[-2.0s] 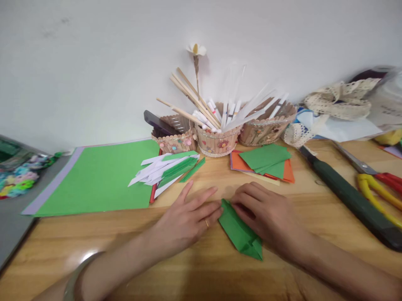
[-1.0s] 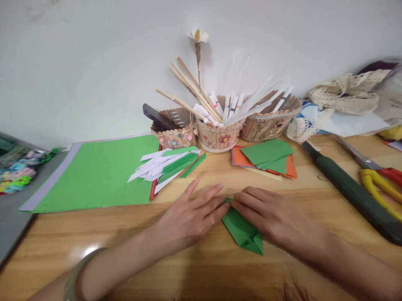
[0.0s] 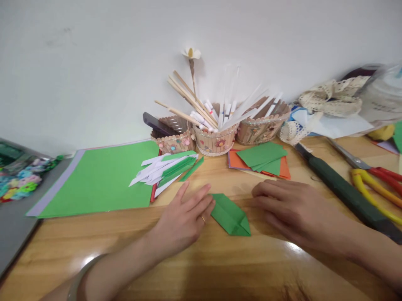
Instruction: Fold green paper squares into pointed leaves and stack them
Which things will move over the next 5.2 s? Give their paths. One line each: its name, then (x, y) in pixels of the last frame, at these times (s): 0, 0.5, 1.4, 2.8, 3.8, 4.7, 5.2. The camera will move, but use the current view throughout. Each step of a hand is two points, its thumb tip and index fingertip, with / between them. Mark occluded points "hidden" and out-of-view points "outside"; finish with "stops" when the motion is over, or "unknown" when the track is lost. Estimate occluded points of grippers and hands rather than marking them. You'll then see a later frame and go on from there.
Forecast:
green paper folded into a pointed leaf: (229, 215) (224, 201) (223, 200) (222, 198) (224, 197) (222, 198) (222, 215)
left hand: (207, 213)/(215, 205) (205, 212)/(211, 208) (213, 209)/(213, 213) (210, 204)/(210, 209) (218, 209)/(221, 207) (207, 217)/(208, 216) (217, 215)/(221, 202)
right hand: (261, 207)/(260, 217) (253, 205)/(247, 207) (243, 201)/(242, 208) (238, 198)/(242, 204) (247, 211)/(232, 207) (259, 209)/(239, 207) (245, 227)/(221, 216)

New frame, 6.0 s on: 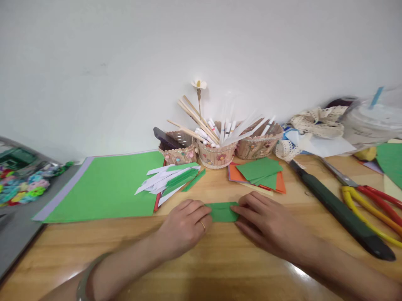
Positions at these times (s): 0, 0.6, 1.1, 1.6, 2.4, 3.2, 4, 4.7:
left hand: (210, 220)/(211, 221) (205, 210)/(208, 215) (210, 214)/(212, 215) (212, 216)/(214, 213) (206, 208)/(208, 212) (205, 221)/(216, 210) (205, 220)/(213, 211) (207, 228)/(213, 223)
right hand: (238, 218)/(231, 211) (237, 210)/(238, 216) (236, 214)/(231, 213) (235, 215)/(230, 212) (233, 206)/(236, 212) (235, 218)/(224, 211) (236, 226)/(225, 210) (240, 225)/(231, 216)

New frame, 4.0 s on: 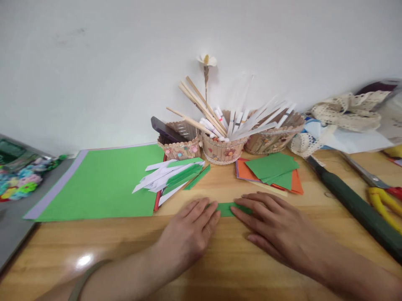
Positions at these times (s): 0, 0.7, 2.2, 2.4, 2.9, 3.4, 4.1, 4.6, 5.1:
green paper folded into a pointed leaf: (226, 209) (230, 216) (227, 218) (227, 219) (225, 218) (231, 231) (235, 222) (235, 217) (240, 212)
left hand: (211, 224)/(219, 213) (214, 234)/(219, 226) (214, 213)/(212, 214) (215, 219)/(215, 216) (217, 221)/(217, 220) (228, 229)/(231, 234) (225, 219)/(219, 224) (210, 216)/(216, 220) (198, 204)/(208, 201)
right hand: (246, 231)/(232, 212) (252, 231)/(240, 219) (239, 212)/(241, 217) (238, 214)/(240, 217) (240, 214)/(240, 220) (237, 232)/(241, 238) (256, 222)/(261, 238) (257, 216)/(259, 227) (264, 213)/(262, 217)

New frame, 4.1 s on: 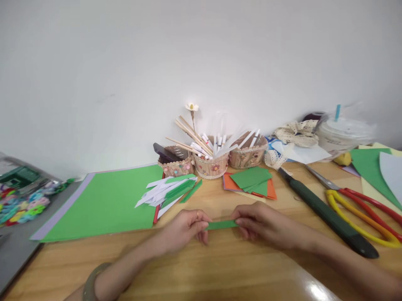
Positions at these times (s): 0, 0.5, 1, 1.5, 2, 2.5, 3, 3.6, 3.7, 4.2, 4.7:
green paper folded into a pointed leaf: (222, 224) (221, 219) (223, 213) (217, 216) (177, 185) hidden hidden hidden hidden hidden hidden
small green paper sheet: hidden hidden hidden hidden (248, 177) (250, 178) (249, 178) (250, 178) (250, 178) (257, 175) (221, 225)
left hand: (212, 221)/(210, 230) (200, 219)/(206, 224) (190, 208)/(198, 206) (202, 216)/(196, 227) (163, 181)/(164, 176) (204, 226)/(207, 221) (207, 234)/(205, 237) (207, 233)/(205, 236) (207, 234)/(206, 236) (205, 233)/(210, 231) (208, 242)/(207, 246)
right hand: (236, 221)/(242, 236) (236, 215)/(240, 227) (239, 211)/(242, 217) (234, 215)/(233, 222) (252, 185)/(246, 181) (259, 192)/(247, 188) (244, 186)/(248, 190) (245, 183)/(251, 187) (246, 182)/(252, 188) (261, 187)/(263, 188) (227, 242)/(221, 240)

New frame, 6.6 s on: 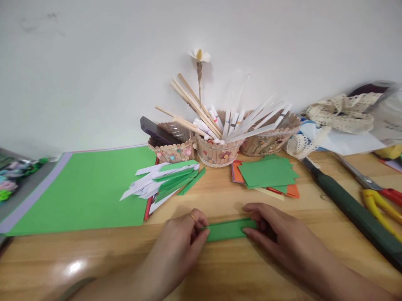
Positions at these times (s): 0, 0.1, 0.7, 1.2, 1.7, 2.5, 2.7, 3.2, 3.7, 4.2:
small green paper sheet: (229, 230) (228, 229) (228, 228) (229, 228) (228, 228) (226, 227) (226, 228) (232, 228) (231, 222) (228, 224)
left hand: (204, 228)/(206, 234) (203, 228)/(204, 234) (202, 225)/(201, 229) (203, 226)/(202, 229) (201, 224)/(201, 229) (196, 228)/(198, 225) (202, 226)/(207, 228) (214, 247)/(226, 232) (214, 251)/(221, 233) (210, 266)/(214, 238)
right hand: (250, 225)/(243, 211) (249, 225)/(243, 211) (249, 221)/(243, 210) (250, 218)/(246, 204) (248, 223)/(248, 219) (247, 223)/(246, 219) (250, 224)/(242, 220) (253, 230)/(237, 224) (250, 254)/(227, 234) (265, 239)/(240, 229)

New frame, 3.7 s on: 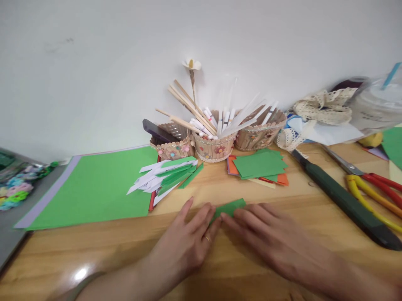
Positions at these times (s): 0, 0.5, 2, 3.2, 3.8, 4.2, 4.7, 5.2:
small green paper sheet: (227, 209) (224, 211) (223, 219) (228, 212) (228, 209) (227, 207) stops
left hand: (213, 235)/(219, 220) (209, 247)/(212, 224) (206, 229)/(214, 219) (216, 228)/(219, 222) (214, 238)/(210, 240) (212, 239)/(211, 241) (212, 237)/(212, 240) (212, 237)/(214, 236)
right hand: (243, 233)/(223, 218) (257, 221)/(236, 215) (240, 211)/(231, 196) (238, 241)/(227, 241) (232, 227)/(229, 233) (231, 224)/(232, 233) (229, 220)/(234, 231) (230, 220)/(234, 228)

